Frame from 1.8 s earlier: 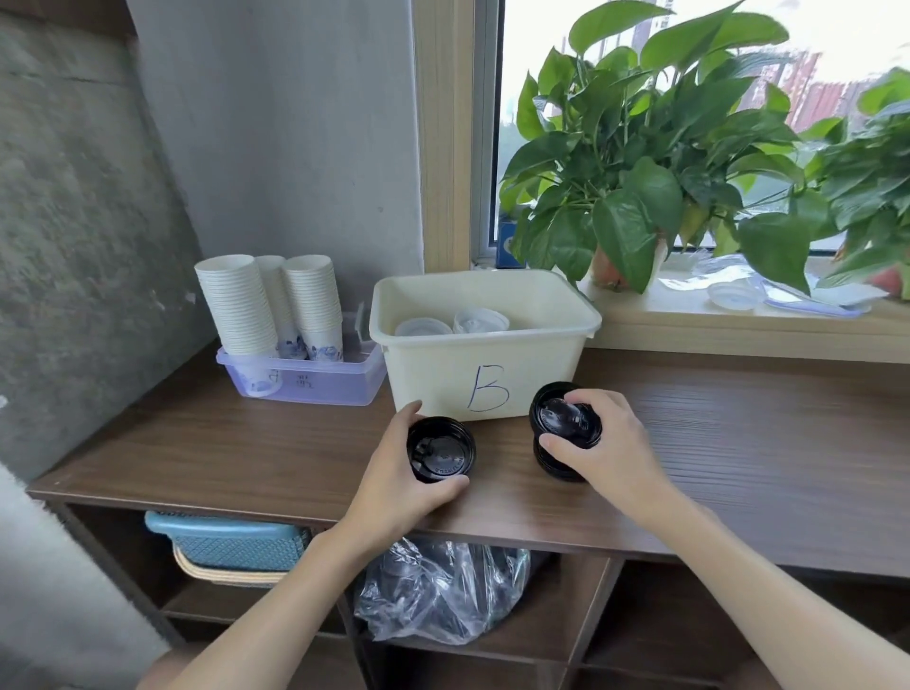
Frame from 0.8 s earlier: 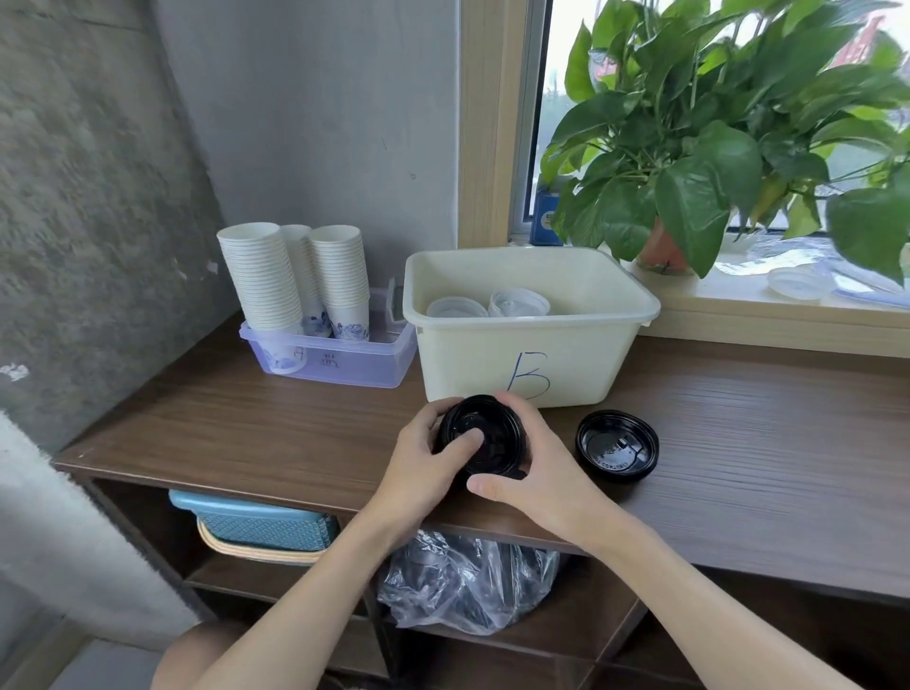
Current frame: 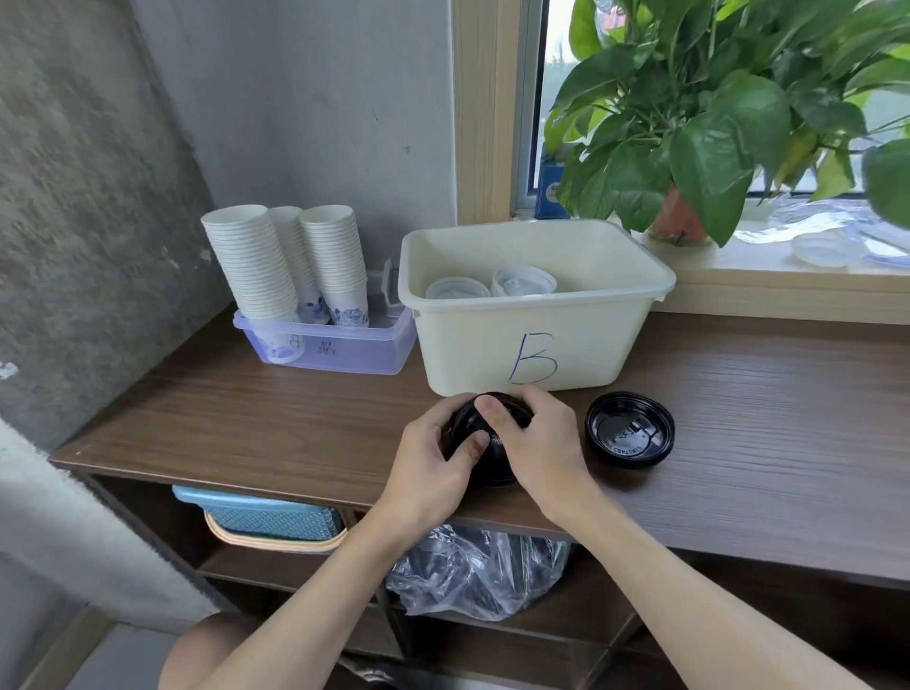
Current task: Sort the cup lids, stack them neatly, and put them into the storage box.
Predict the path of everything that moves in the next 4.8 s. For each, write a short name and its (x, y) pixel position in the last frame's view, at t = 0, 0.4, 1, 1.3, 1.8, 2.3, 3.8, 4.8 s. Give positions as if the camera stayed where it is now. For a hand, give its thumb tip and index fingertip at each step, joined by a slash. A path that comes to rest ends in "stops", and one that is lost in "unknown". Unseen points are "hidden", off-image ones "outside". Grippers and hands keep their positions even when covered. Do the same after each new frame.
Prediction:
black plastic cup lid: (486, 437) (492, 430) (499, 420) (487, 421) (494, 431) (495, 427) (506, 429) (527, 414)
left hand: (473, 432)/(489, 394) (483, 420)/(480, 391) (489, 431)/(489, 401) (477, 429)/(481, 393) (490, 433)/(491, 391) (493, 428)/(498, 395) (506, 431)/(512, 398) (520, 410)/(507, 401)
right hand: (477, 396)/(491, 406) (486, 396)/(486, 389) (516, 374)/(510, 391) (477, 404)/(481, 398) (496, 385)/(506, 402) (498, 391)/(497, 394) (504, 375)/(507, 406) (617, 411)/(629, 373)

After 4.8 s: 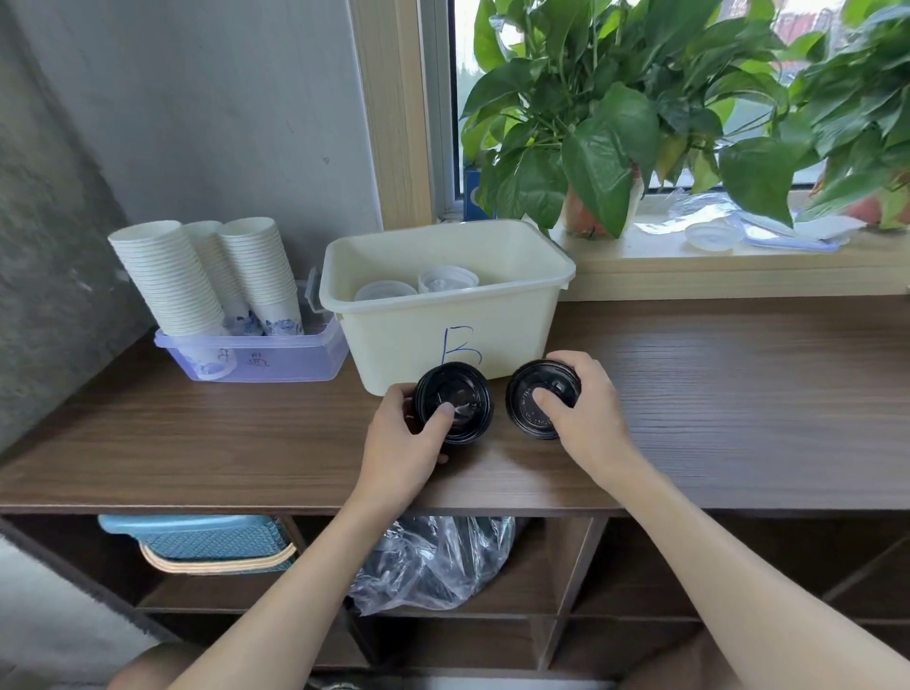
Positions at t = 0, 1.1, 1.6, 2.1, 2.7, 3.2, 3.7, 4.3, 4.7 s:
black plastic cup lid: (454, 403) (407, 397) hidden hidden hidden hidden hidden hidden hidden
black plastic cup lid: (543, 398) (443, 390) (440, 406) (434, 412) (432, 396) (438, 411) (437, 402) (442, 413) (443, 404)
left hand: (447, 400)/(434, 393) (438, 398)/(407, 360) (439, 410)/(423, 365) (436, 417)/(430, 380) (425, 411)/(413, 367) (440, 416)/(431, 382) (438, 420)/(420, 375) (449, 422)/(438, 384) (448, 418)/(434, 386)
right hand: (536, 392)/(544, 357) (469, 359)/(448, 349) (429, 377)/(437, 355) (420, 379)/(431, 378) (412, 390)/(431, 349) (430, 374)/(435, 380) (434, 369)/(431, 357) (449, 374)/(448, 384) (452, 364)/(440, 364)

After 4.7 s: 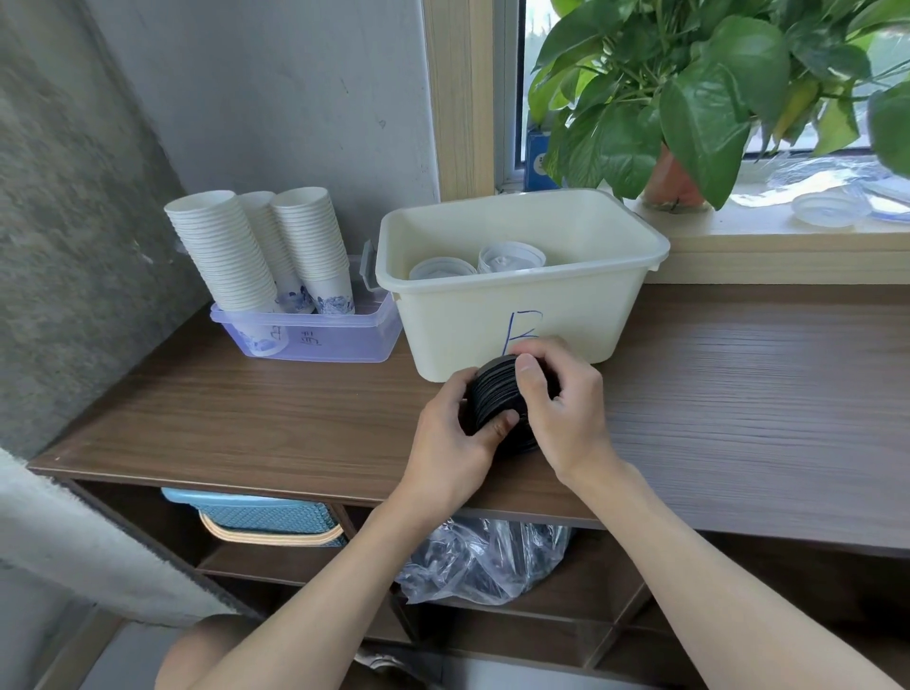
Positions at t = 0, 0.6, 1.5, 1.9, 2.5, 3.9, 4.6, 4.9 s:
left hand: (511, 412)/(496, 376) (522, 420)/(510, 384) (511, 401)/(496, 371) (505, 411)/(499, 379) (511, 398)/(492, 366) (498, 389)/(486, 361) (492, 388)/(484, 358) (493, 380)/(489, 355)
right hand: (522, 355)/(505, 352) (530, 361)/(515, 376) (494, 376)/(498, 348) (484, 380)/(506, 368) (511, 355)/(515, 340) (502, 364)/(504, 340) (501, 369)/(504, 346) (510, 365)/(516, 343)

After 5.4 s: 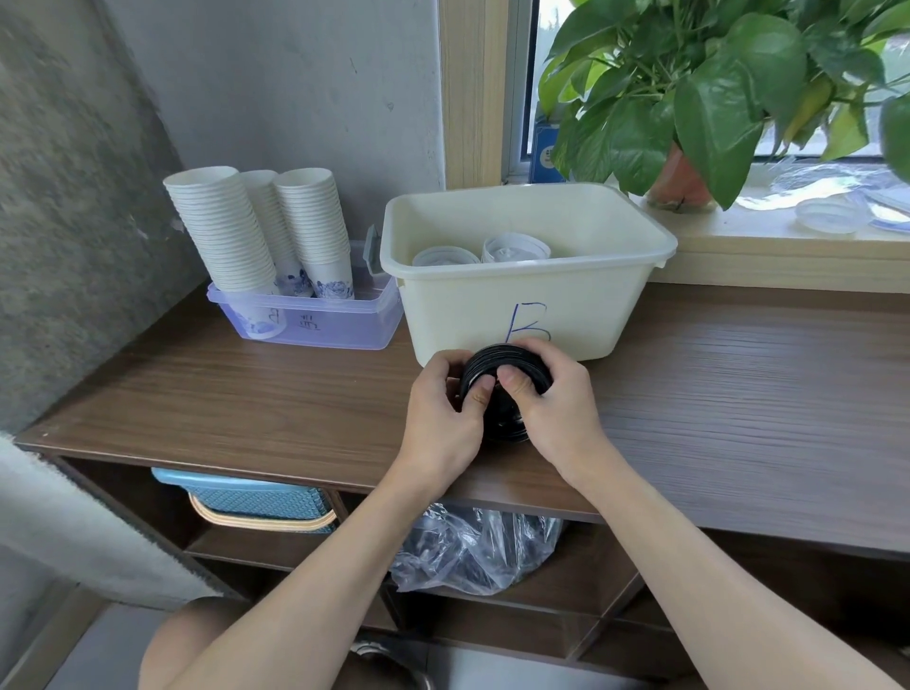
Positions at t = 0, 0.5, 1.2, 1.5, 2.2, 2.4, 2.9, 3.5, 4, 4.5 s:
black plastic cup lid: (506, 390) (507, 382) (510, 387) (513, 387) (569, 186) (577, 213) (590, 249) (575, 297) (575, 294) (579, 270)
left hand: (484, 378)/(478, 360) (491, 372)/(483, 352) (494, 375)/(498, 358) (499, 377)/(503, 359) (553, 177)/(563, 178) (568, 204)/(578, 196) (589, 246)/(603, 240) (580, 281)/(586, 286) (577, 288)/(587, 276) (570, 240)/(575, 233)
right hand: (500, 367)/(503, 346) (497, 356)/(512, 330) (507, 361)/(503, 345) (511, 363)/(507, 345) (579, 158)/(567, 155) (594, 176)/(582, 174) (595, 209)/(591, 187) (617, 214)/(611, 184) (616, 215)/(612, 187) (611, 214)/(605, 191)

